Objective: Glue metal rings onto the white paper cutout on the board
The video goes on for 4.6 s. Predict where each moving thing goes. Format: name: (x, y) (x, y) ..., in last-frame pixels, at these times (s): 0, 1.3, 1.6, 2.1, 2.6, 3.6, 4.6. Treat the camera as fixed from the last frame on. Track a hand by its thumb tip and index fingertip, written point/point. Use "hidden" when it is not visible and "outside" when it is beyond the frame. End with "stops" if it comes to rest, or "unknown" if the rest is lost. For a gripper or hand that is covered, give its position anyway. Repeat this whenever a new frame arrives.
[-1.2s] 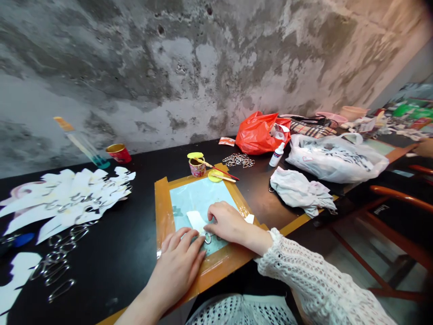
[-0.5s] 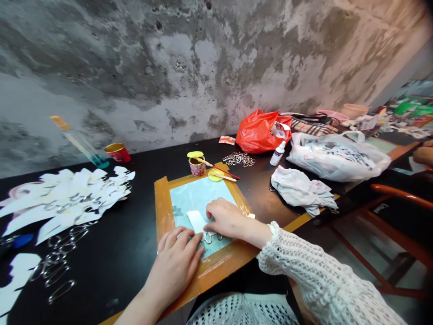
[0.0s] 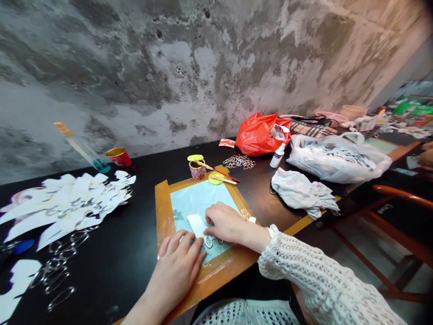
white notched paper cutout with metal rings: (199, 226) (197, 226) (197, 225) (197, 226) (209, 231) (201, 231) (203, 230)
right hand: (205, 233)/(210, 225) (203, 235)/(205, 222) (200, 233)/(206, 221) (202, 235)/(205, 224) (215, 218)/(208, 218) (215, 236)/(203, 229) (220, 233)/(207, 226)

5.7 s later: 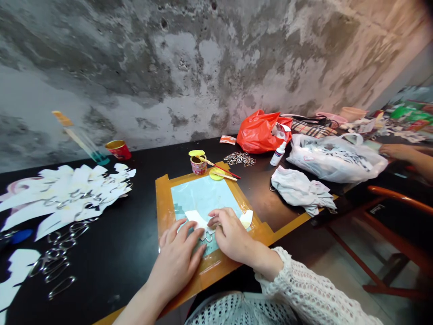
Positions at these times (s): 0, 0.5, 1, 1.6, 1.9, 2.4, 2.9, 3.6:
white notched paper cutout with metal rings: (205, 225) (202, 223) (204, 224) (202, 222) (200, 222) (200, 222) (209, 227) (195, 217)
right hand: (223, 230)/(210, 218) (217, 232)/(205, 219) (221, 231)/(209, 220) (216, 228)/(203, 217) (214, 231)/(201, 220) (212, 230)/(200, 219) (223, 221)/(211, 212) (206, 231)/(198, 225)

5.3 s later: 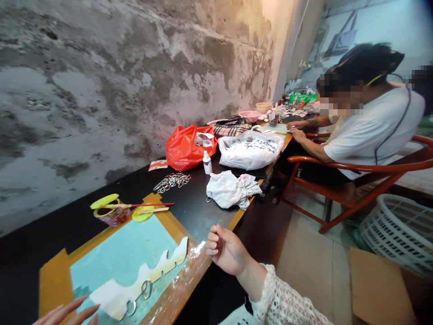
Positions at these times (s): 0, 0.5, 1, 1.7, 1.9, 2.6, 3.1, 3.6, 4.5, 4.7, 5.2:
white notched paper cutout with metal rings: (143, 282) (143, 282) (143, 282) (145, 284) (146, 284) (158, 272) stops
right hand: (217, 226)/(218, 234) (234, 215)/(234, 227) (234, 197)/(235, 193) (211, 231)/(212, 232) (190, 248)/(195, 253) (180, 225)/(179, 221) (179, 235)/(180, 233) (164, 309)/(155, 319) (156, 316)/(159, 321) (153, 316)/(156, 321) (158, 297)/(148, 307)

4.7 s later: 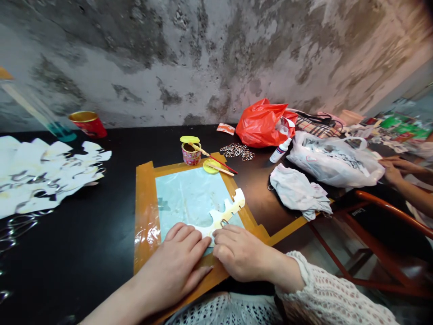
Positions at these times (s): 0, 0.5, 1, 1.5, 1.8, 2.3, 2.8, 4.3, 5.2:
left hand: (209, 266)/(212, 248) (210, 264)/(210, 249) (208, 261)/(211, 243) (209, 262)/(209, 250) (207, 259)/(209, 247) (206, 255)/(214, 242) stops
right hand: (219, 254)/(217, 258) (224, 242)/(217, 244) (232, 241)/(225, 242) (223, 241)/(215, 244) (230, 232)/(219, 233) (224, 241)/(214, 237) (221, 239)/(214, 238) (220, 235)/(215, 236) (224, 231)/(218, 234)

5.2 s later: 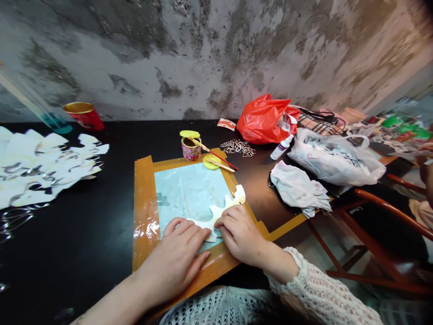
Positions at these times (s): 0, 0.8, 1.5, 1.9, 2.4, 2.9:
left hand: (207, 250)/(212, 237) (206, 247)/(210, 241) (205, 248)/(209, 243) (190, 241)/(197, 240) (189, 231)/(196, 231) (181, 234)/(194, 227)
right hand: (223, 227)/(217, 230) (220, 228)/(213, 231) (214, 227)/(213, 231) (248, 195)/(247, 183) (247, 195)/(243, 186) (250, 200)/(250, 195)

